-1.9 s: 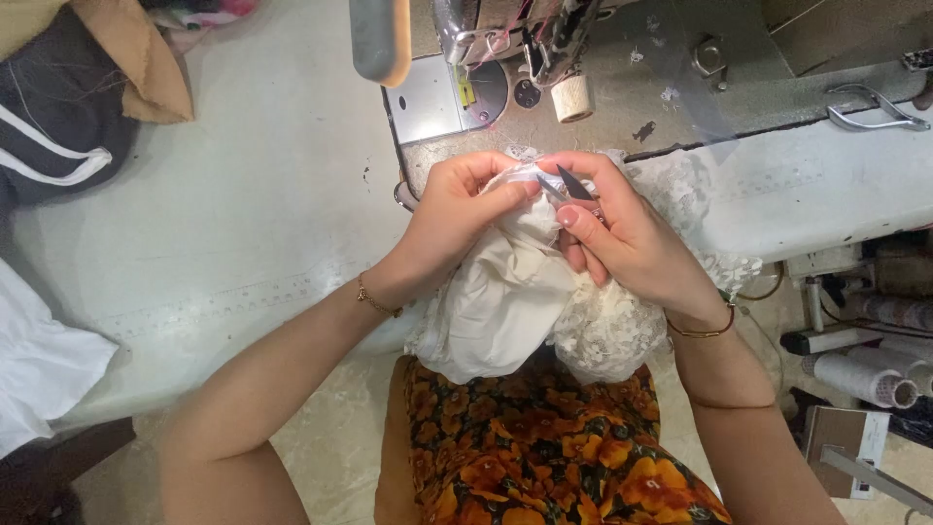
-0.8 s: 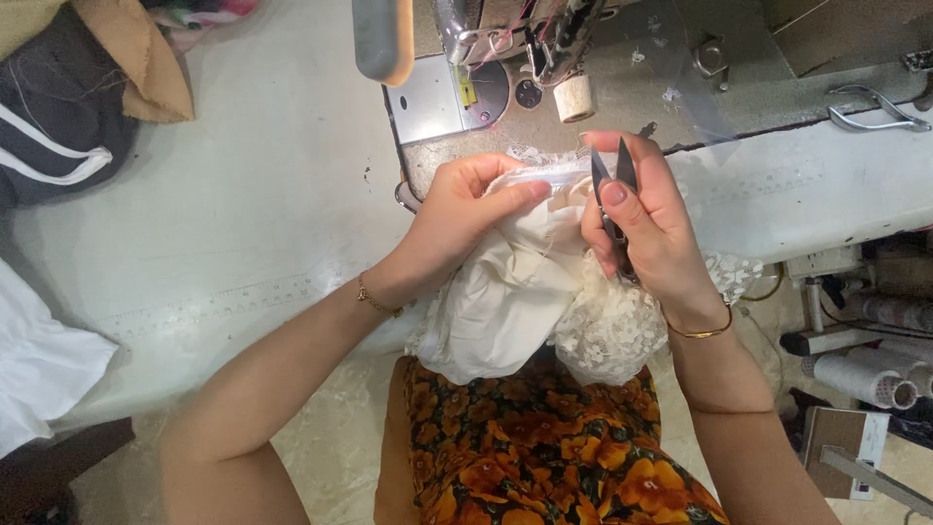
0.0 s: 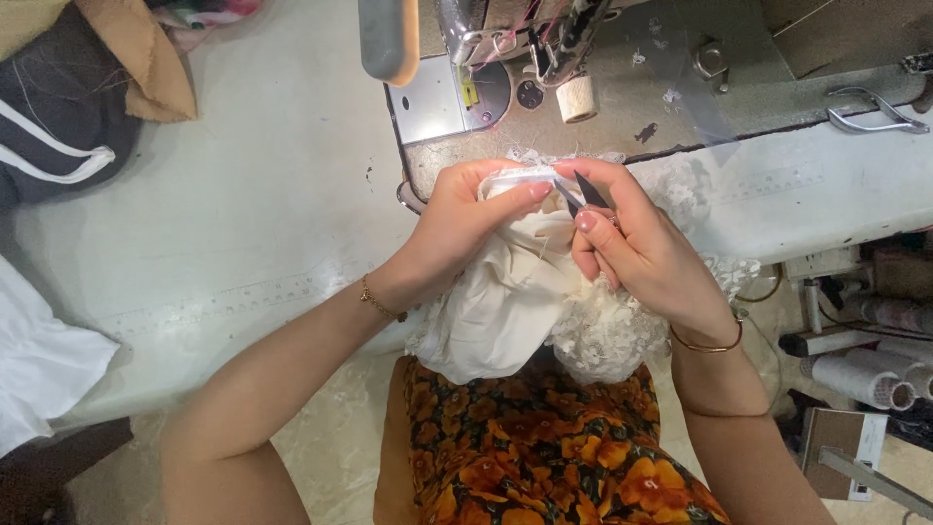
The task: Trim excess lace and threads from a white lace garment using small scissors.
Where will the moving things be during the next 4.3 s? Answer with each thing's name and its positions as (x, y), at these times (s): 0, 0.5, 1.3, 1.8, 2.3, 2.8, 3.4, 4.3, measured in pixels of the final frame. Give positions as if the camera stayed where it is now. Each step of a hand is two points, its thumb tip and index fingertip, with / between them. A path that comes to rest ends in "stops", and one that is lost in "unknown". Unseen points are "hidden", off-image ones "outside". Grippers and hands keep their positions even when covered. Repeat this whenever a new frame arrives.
small metal thread snips: (595, 214) (589, 209) (595, 215) (597, 214) (622, 194) (609, 185) (636, 172) (681, 263)
left hand: (539, 189)/(550, 192) (541, 192)/(551, 198) (541, 194)/(547, 197) (545, 194)/(549, 200) (545, 199)/(546, 202) (546, 202)/(540, 213) (547, 201)/(554, 182) (522, 161)/(536, 159)
right hand: (586, 214)/(561, 171) (582, 203)/(564, 187) (585, 216)/(558, 178) (585, 208)/(558, 178) (574, 203)/(588, 177) (569, 187)/(578, 183) (609, 161)/(593, 159) (639, 270)/(634, 266)

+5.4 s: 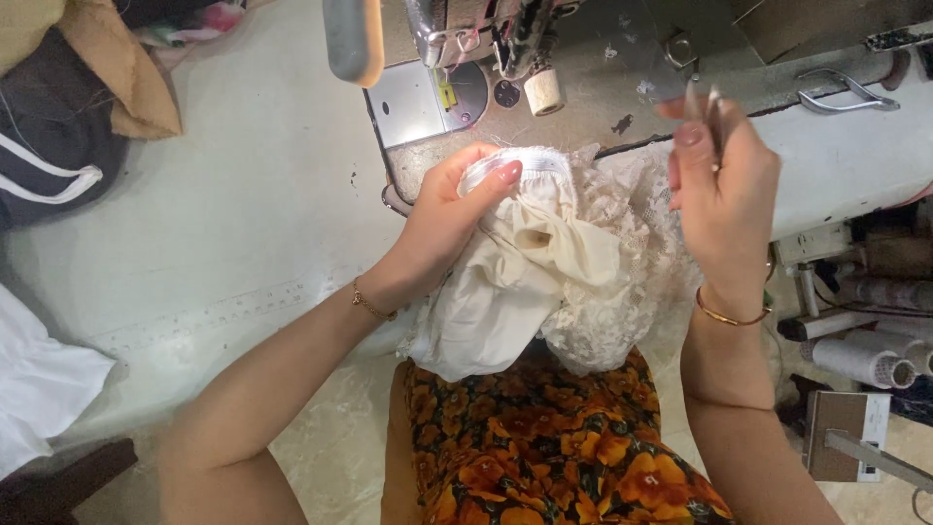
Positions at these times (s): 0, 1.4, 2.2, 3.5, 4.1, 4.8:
small metal thread snips: (704, 134) (577, 214) (577, 200) (604, 209) (602, 189) (610, 212)
left hand: (513, 171)/(524, 176) (525, 184)/(537, 185) (527, 194)/(539, 195) (533, 200)/(550, 205) (536, 203)/(545, 208) (530, 195)/(526, 188)
right hand: (686, 121)/(663, 114) (564, 216)/(557, 170) (566, 193)/(558, 181) (599, 187)/(564, 183) (557, 192)/(566, 181) (553, 230)/(591, 199)

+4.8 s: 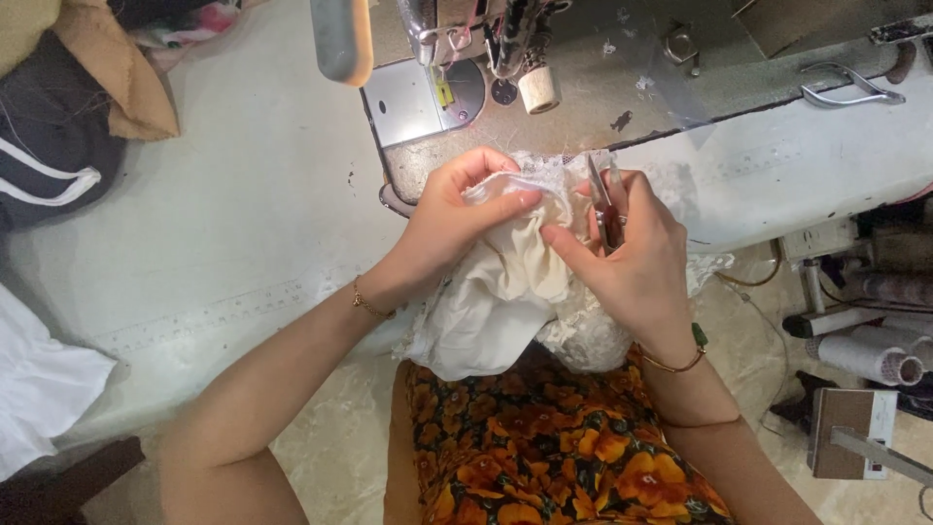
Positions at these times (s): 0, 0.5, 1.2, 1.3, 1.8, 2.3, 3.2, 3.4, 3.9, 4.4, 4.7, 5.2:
small metal thread snips: (608, 211) (613, 195) (595, 204) (592, 205) (592, 203) (597, 193) (631, 199) (611, 212) (684, 203) (773, 189) (644, 324) (597, 321)
left hand: (527, 194)/(524, 187) (537, 215)/(548, 213) (539, 221)/(545, 219) (540, 219)/(542, 221) (537, 217)/(538, 218) (536, 223)/(536, 218) (535, 228)/(544, 223) (533, 225)/(538, 221) (534, 217)/(534, 217) (530, 222)/(531, 216) (523, 203)/(513, 199) (541, 218)/(524, 200)
right hand: (550, 229)/(589, 198) (577, 201)/(579, 193) (563, 199)/(584, 187) (560, 197)/(581, 187) (566, 190)/(583, 182) (564, 196)/(575, 201) (595, 219)/(580, 190) (559, 229)/(562, 216) (655, 191)/(653, 193) (818, 170)/(759, 188) (596, 323)/(586, 308) (573, 320)/(591, 302)

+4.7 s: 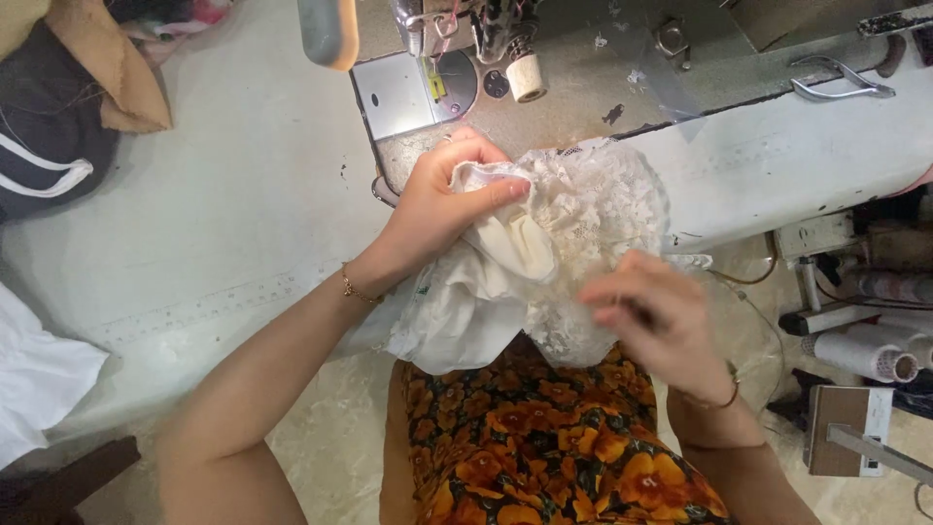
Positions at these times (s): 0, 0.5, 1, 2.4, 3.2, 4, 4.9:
white lace garment: (539, 255) (543, 259) (659, 372) (612, 311) (571, 234) (592, 237) (598, 247)
small metal thread snips: (641, 314) (595, 313) hidden (854, 224) (676, 121) (611, 134) (577, 167)
left hand: (520, 193)/(510, 189) (537, 207)/(520, 189) (641, 360)/(633, 369) (566, 313)/(560, 271) (540, 128)/(543, 138) (543, 152)/(546, 142) (528, 151)/(546, 146)
right hand: (594, 313)/(584, 298) (572, 313)/(590, 294) (702, 277)/(695, 250) (796, 257)/(799, 237) (677, 156)/(663, 90) (601, 133)/(573, 90) (571, 173)/(552, 133)

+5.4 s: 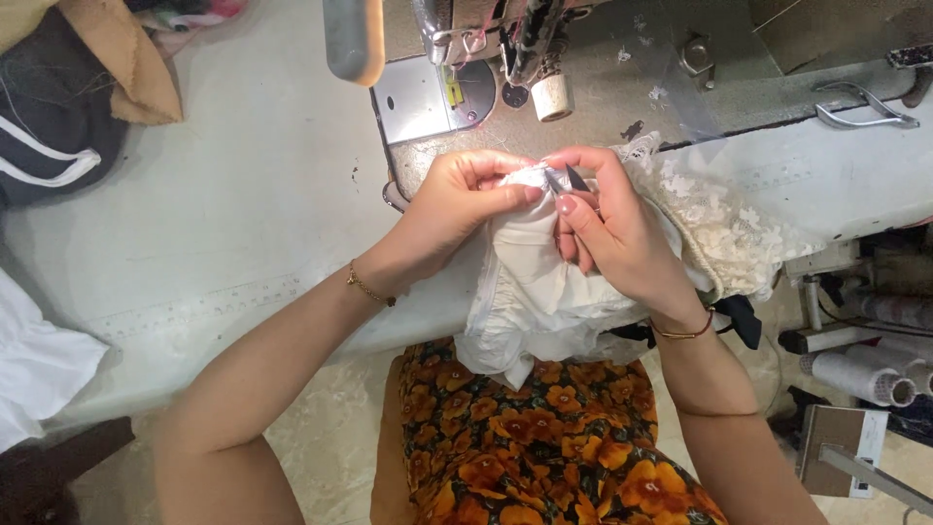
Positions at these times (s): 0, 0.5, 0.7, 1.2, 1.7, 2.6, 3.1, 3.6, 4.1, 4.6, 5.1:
small metal thread snips: (574, 197) (578, 201) (587, 197) (581, 212) (582, 208) (583, 210) (606, 212) (627, 200) (640, 217) (586, 218) (591, 213)
left hand: (529, 190)/(544, 178) (537, 192)/(549, 189) (543, 198)/(552, 194) (535, 193)/(547, 186) (539, 198)/(552, 188) (538, 195)/(552, 192) (540, 202)/(555, 193) (544, 202)/(559, 196) (540, 195)/(554, 187) (539, 189)/(553, 186) (543, 197)/(556, 191)
right hand: (563, 200)/(552, 168) (572, 191)/(565, 191) (578, 178)/(574, 187) (564, 215)/(555, 180) (573, 203)/(565, 173) (571, 207)/(558, 179) (563, 210)/(577, 192) (596, 186)/(600, 193) (664, 188)/(642, 162) (578, 215)/(569, 180) (580, 214)/(571, 184)

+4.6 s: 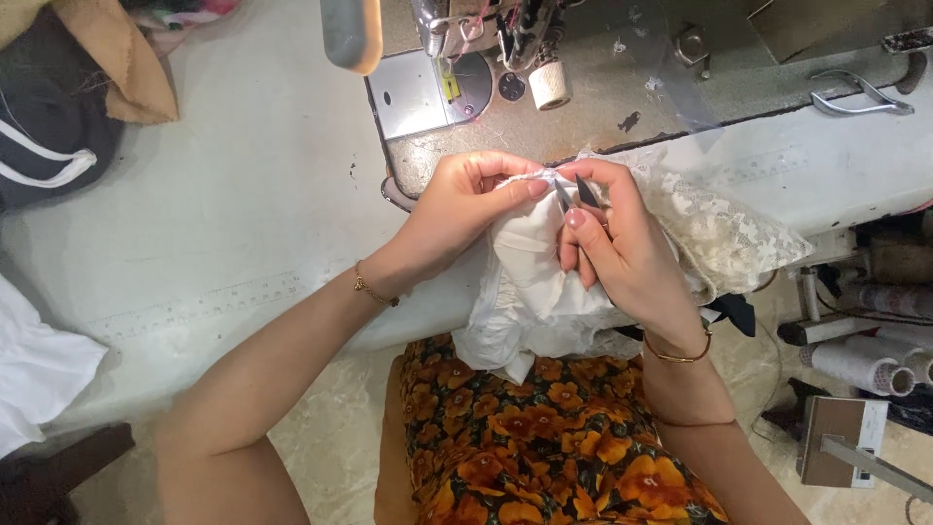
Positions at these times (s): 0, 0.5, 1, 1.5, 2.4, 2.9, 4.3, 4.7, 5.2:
small metal thread snips: (583, 213) (589, 208) (636, 223) (638, 199) (671, 186) (646, 177) (612, 192) stops
left hand: (536, 184)/(550, 181) (540, 192)/(553, 186) (541, 190)/(553, 184) (540, 187)/(555, 183) (542, 192)/(540, 190) (535, 184)/(541, 181) (521, 180)/(538, 184) (533, 193)/(538, 196) (535, 191)/(547, 195)
right hand: (576, 210)/(566, 174) (578, 209)/(568, 179) (630, 200)/(623, 168) (606, 180)/(605, 159) (632, 174)/(626, 183) (605, 169)/(608, 169) (573, 170)/(586, 167) (577, 171)/(591, 167) (582, 178)/(599, 146)

